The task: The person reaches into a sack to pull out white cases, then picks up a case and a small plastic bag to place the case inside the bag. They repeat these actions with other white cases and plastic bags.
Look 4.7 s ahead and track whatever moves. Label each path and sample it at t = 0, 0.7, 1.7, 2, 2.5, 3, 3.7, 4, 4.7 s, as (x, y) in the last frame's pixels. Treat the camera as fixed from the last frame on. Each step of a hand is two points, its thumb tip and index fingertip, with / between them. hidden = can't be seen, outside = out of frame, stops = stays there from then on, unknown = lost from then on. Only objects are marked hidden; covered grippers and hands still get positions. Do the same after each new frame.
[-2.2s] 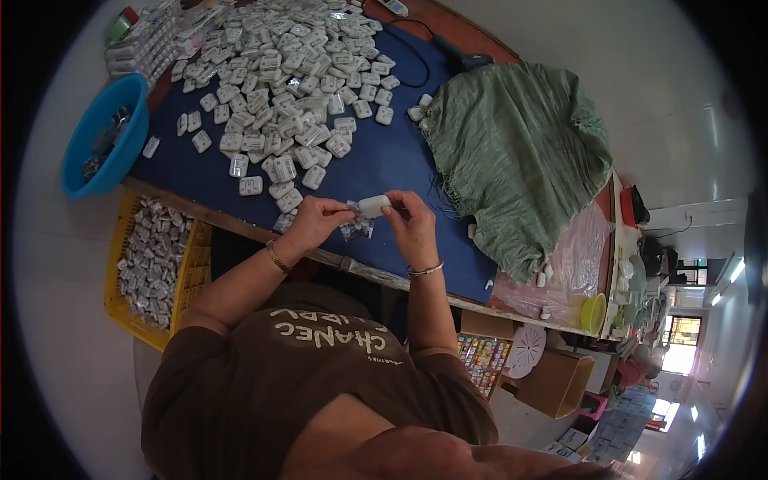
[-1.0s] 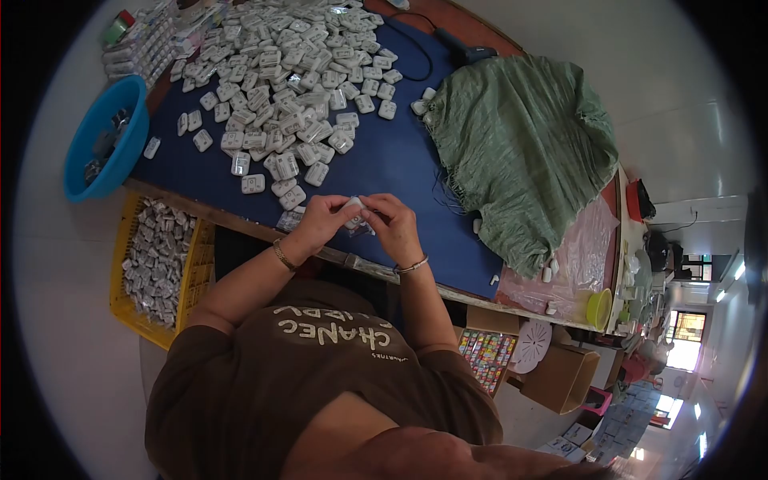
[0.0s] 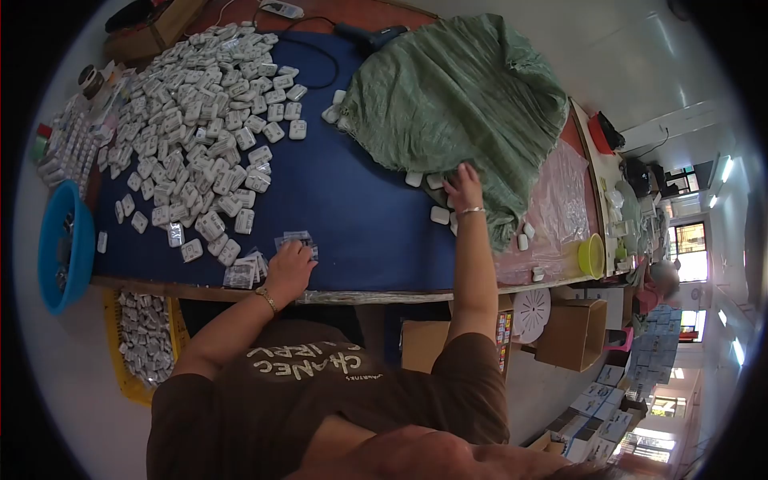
green woven sack: (462, 108) (465, 104) (458, 125) stops
white case: hidden hidden (331, 248) (331, 248) (331, 248) (321, 257) (318, 240) (307, 238) (302, 249)
white case: hidden hidden (372, 230) (361, 241) (347, 243) (341, 233) hidden hidden hidden
left hand: (315, 265)/(307, 260) (313, 264)/(306, 259) (309, 259)/(305, 257) (299, 258)/(298, 255) (299, 263)/(292, 260) (294, 264)/(291, 263) (287, 252)/(290, 251) (289, 254)/(291, 252) (296, 256)/(298, 247)
right hand: (461, 165)/(461, 162) (481, 188)/(488, 184) (392, 218)/(393, 211) (358, 244)/(367, 230) (342, 249)/(345, 227) (321, 257)/(321, 244) (321, 243)/(322, 229) (314, 239)/(316, 224) (310, 249)/(313, 238)

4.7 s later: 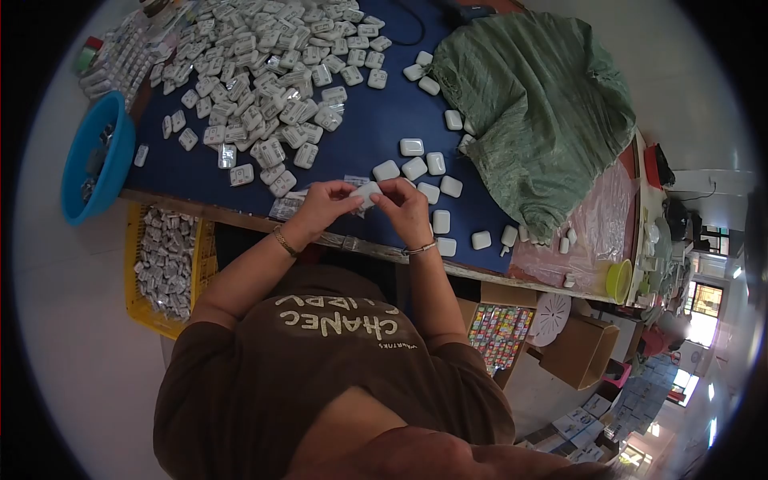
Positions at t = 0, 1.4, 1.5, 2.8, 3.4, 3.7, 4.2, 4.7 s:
white case: (385, 172) (385, 172) (382, 173) (383, 191) (371, 210) (382, 193) (381, 190) (370, 190)
right hand: (374, 197)/(379, 186) (386, 172)/(396, 155) (384, 174)/(393, 157) (387, 193)/(392, 186) (378, 213)/(376, 198) (387, 202)/(388, 186) (387, 194)/(393, 177) (378, 194)/(385, 186)

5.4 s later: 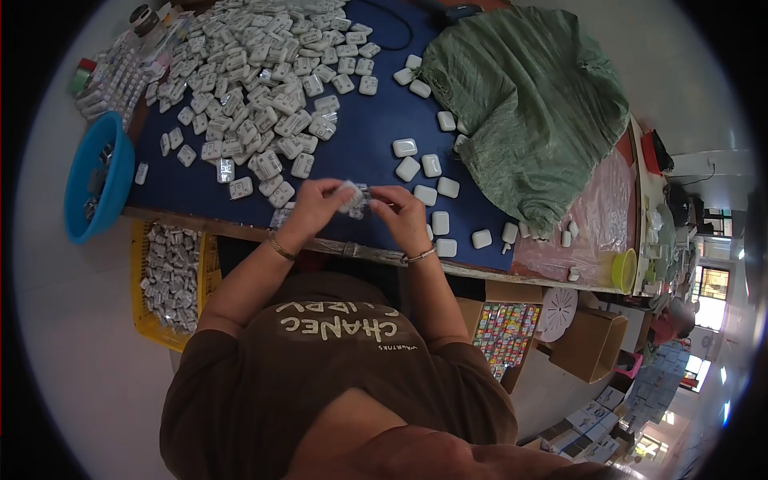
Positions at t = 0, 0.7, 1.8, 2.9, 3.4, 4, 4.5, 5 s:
white case: (349, 196) (320, 124) hidden hidden hidden hidden hidden hidden
small clear plastic bag: (350, 199) (320, 124) hidden hidden hidden hidden hidden hidden
white case: hidden (390, 200) (387, 202) (373, 201) (361, 209) hidden hidden hidden
white case: (425, 194) (425, 194) (425, 194) (425, 194) (425, 194) (422, 184) (383, 185) (367, 195)
left hand: (351, 192)/(351, 190) (358, 213)/(352, 208) (357, 211)/(357, 211) (364, 208)/(365, 205) (362, 202)/(367, 203) (362, 205)/(358, 201) (354, 191)/(356, 196) (351, 188)/(356, 191)
right hand: (369, 205)/(368, 193) (391, 201)/(402, 186) (385, 209)/(390, 194) (380, 205)/(385, 197) (371, 210)/(374, 199) (414, 186)/(419, 178) (379, 199)/(386, 173) (374, 202)/(375, 184)

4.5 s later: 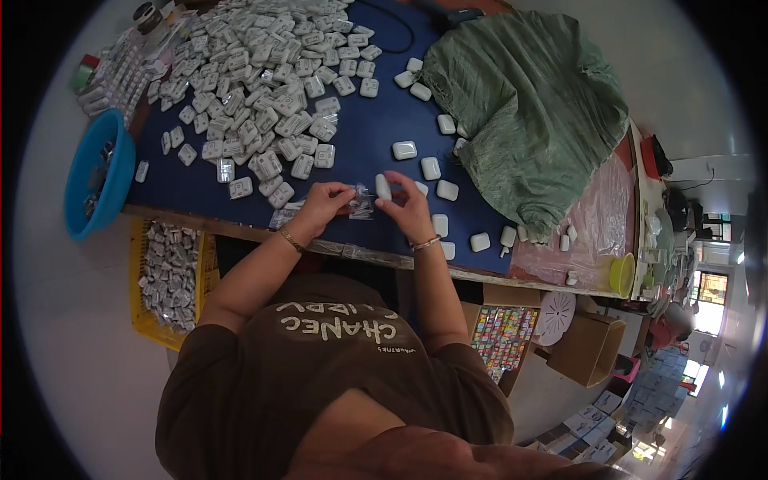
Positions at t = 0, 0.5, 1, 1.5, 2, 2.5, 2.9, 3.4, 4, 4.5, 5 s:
white case: (383, 187) (368, 193) (369, 209) (376, 193) (372, 195) (371, 199) (371, 199) (363, 209) (310, 145) hidden hidden
small clear plastic bag: (361, 197) (358, 200) (358, 197) (359, 200) (368, 197) (368, 203) (368, 202) (363, 212) (309, 145) hidden hidden
white case: (420, 190) (420, 190) (420, 190) (420, 190) (420, 190) (420, 190) (420, 190) (420, 190) (420, 190) (415, 195) (380, 209)
left hand: (354, 193)/(355, 198) (350, 190)/(356, 193) (356, 194)/(360, 197) (355, 202)/(356, 199) (363, 203)/(363, 191) (365, 209)/(365, 202) (366, 202)/(367, 201) (367, 196)/(370, 197) (319, 151)/(315, 135) (359, 204)/(356, 202) (354, 190)/(361, 194)
right hand: (378, 201)/(385, 176) (373, 204)/(375, 186) (377, 208)/(369, 199) (389, 192)/(388, 180) (384, 196)/(387, 183) (382, 197)/(384, 185) (381, 196)/(382, 186) (375, 202)/(374, 189) (420, 188)/(419, 179) (410, 199)/(423, 183) (372, 204)/(378, 192)

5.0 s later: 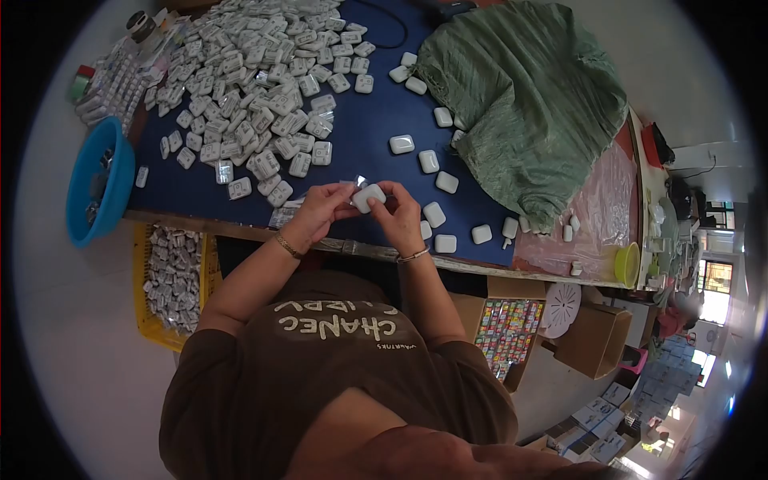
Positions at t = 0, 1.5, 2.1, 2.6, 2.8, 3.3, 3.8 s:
small clear plastic bag: (358, 187) (363, 204) (359, 207) hidden hidden hidden hidden
white case: (433, 214) (433, 214) (433, 214) (433, 214) (432, 214) (366, 204) (367, 193)
left hand: (351, 186)/(359, 189) (365, 205)/(367, 199) (362, 192)/(366, 189) (344, 183)/(342, 172) (353, 202)/(347, 198) (343, 188)/(346, 195) (342, 191)/(349, 193)
right hand: (370, 199)/(376, 186) (377, 194)/(381, 186) (370, 200)/(372, 190) (421, 188)/(424, 181) (438, 208)/(447, 197) (370, 211)/(373, 197) (375, 203)/(379, 186)

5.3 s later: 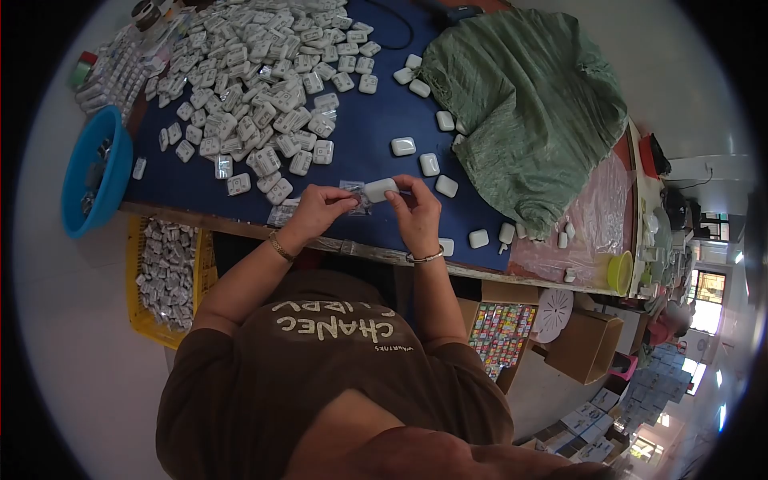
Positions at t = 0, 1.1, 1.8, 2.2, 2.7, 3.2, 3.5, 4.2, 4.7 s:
white case: (380, 190) (355, 206) hidden hidden hidden hidden hidden hidden hidden
white case: (422, 233) (422, 233) (412, 234) (376, 211) (375, 205) (382, 191) (383, 195) (369, 201) (361, 206)
right hand: (389, 193)/(395, 179) (364, 208)/(364, 192) (416, 239)/(424, 227) (379, 219)/(381, 202) (379, 209)/(387, 195) (388, 193)/(391, 174) (387, 198)/(391, 179) (376, 199)/(382, 188) (371, 202)/(369, 187)

